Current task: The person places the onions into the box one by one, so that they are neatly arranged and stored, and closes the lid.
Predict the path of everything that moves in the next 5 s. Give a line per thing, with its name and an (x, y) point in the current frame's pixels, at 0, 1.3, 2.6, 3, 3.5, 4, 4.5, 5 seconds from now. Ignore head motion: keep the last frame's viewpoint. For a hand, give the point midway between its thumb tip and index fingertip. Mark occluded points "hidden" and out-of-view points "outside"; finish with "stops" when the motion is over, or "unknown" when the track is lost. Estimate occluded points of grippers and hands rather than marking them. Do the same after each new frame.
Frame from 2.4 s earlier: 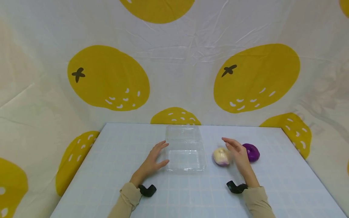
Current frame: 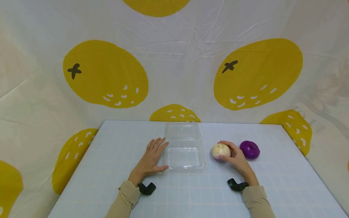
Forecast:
white onion: (221, 152) (218, 146) (199, 136) (189, 136) (179, 142) (175, 150) stops
right hand: (220, 150) (218, 144) (198, 135) (186, 135) (176, 141) (172, 150) stops

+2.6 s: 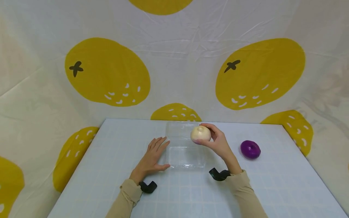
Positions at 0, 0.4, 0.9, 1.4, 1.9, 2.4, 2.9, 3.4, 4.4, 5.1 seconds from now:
white onion: (201, 135) (191, 135) (181, 141) (177, 149) stops
right hand: (200, 134) (188, 134) (177, 140) (173, 149) (173, 152) (173, 151) (174, 151) (178, 147) (214, 132) (242, 132)

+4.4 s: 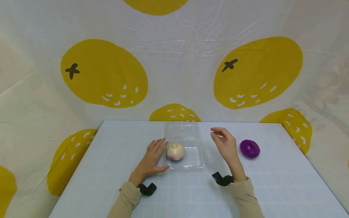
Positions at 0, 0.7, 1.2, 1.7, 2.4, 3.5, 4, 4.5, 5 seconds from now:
purple onion: (250, 149) (250, 149) (250, 149) (250, 149) (250, 148) (245, 147) (238, 145) (228, 144) (216, 142)
right hand: (212, 133) (241, 131) (256, 134) (259, 139) (252, 145) (246, 145) (238, 144) (228, 143) (215, 142)

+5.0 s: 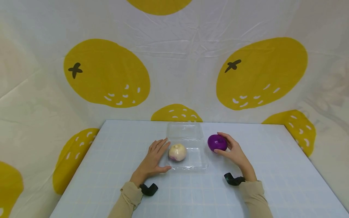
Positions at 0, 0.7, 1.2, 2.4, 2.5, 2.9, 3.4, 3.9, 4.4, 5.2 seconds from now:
purple onion: (218, 144) (201, 148) (197, 153) (194, 157) stops
right hand: (217, 143) (200, 148) (194, 153) (191, 158) (191, 157) (193, 152) (206, 138) (206, 139) (206, 139) (208, 135)

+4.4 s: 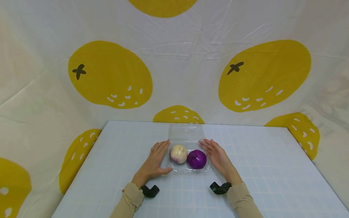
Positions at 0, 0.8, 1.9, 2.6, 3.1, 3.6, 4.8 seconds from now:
left hand: (171, 157) (171, 157) (171, 157) (171, 158) (171, 157) (171, 157) (163, 130)
right hand: (208, 141) (210, 137) (204, 139) (205, 134) (205, 132) (208, 131) (210, 136)

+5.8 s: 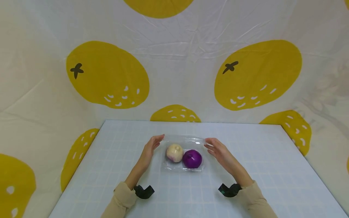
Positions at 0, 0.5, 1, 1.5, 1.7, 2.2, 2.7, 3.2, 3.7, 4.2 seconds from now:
left hand: (158, 137) (159, 149) (161, 157) (164, 168) (165, 168) stops
right hand: (208, 142) (206, 153) (205, 162) (205, 170) (205, 168) stops

